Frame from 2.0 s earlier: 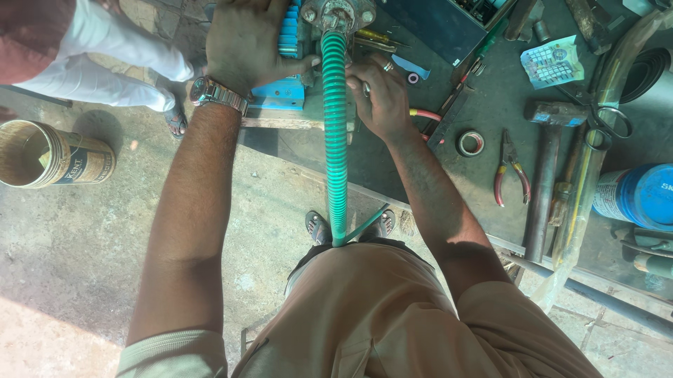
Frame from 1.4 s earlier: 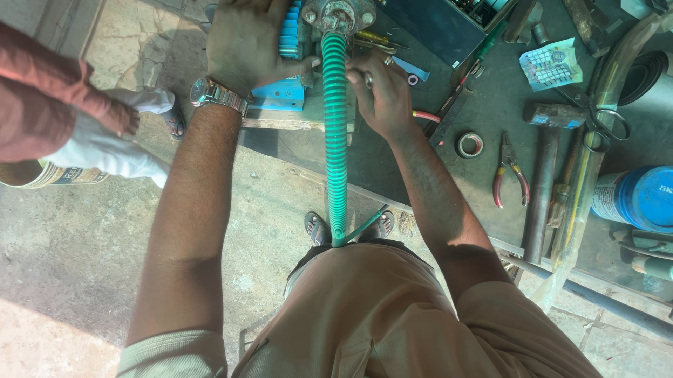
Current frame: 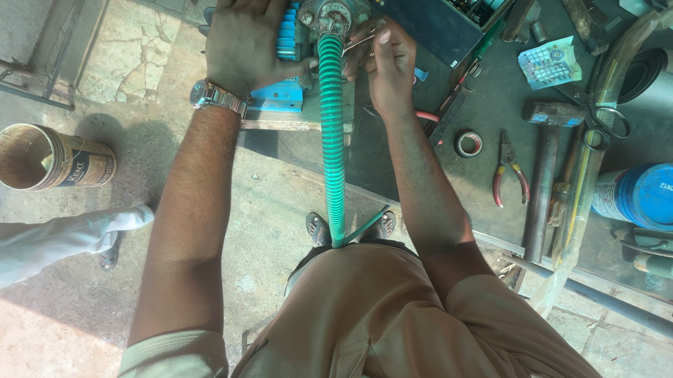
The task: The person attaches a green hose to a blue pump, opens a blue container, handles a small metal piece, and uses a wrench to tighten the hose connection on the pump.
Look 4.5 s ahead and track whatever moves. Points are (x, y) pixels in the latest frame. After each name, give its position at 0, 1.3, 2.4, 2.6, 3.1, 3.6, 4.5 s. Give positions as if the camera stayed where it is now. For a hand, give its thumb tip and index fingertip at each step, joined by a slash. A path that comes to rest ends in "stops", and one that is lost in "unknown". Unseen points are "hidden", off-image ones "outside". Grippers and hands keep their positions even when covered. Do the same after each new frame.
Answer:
small silver wrench: (364, 39) hidden (350, 85) (359, 60) (368, 30) (363, 55) (346, 71)
right hand: (390, 35)/(360, 40) (341, 100)/(343, 91) (339, 100)/(337, 77) (342, 77)/(345, 56) (396, 15)/(383, 17) (381, 40)/(374, 44) (348, 86)/(343, 73)

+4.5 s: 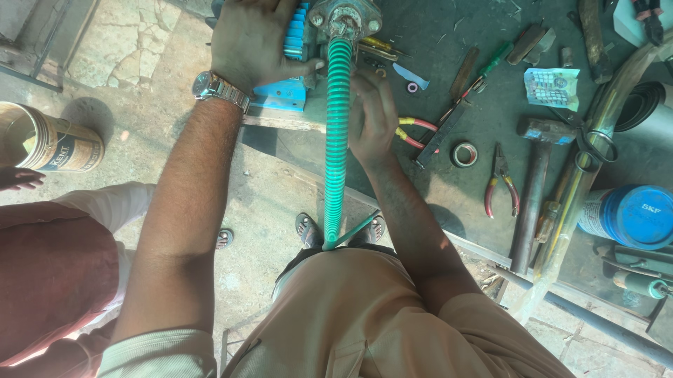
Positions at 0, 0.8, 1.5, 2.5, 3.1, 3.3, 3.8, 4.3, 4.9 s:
small silver wrench: (354, 76) (355, 78) (355, 82) (377, 54) (359, 75) (360, 72) (364, 65) (367, 57) hidden
right hand: (355, 90)/(352, 77) (332, 118)/(332, 103) (328, 124)/(331, 109) (388, 48)/(389, 37) (365, 84)/(364, 82) (344, 100)/(343, 96) (330, 122)/(333, 105) (373, 50)/(368, 44) (343, 103)/(342, 98)

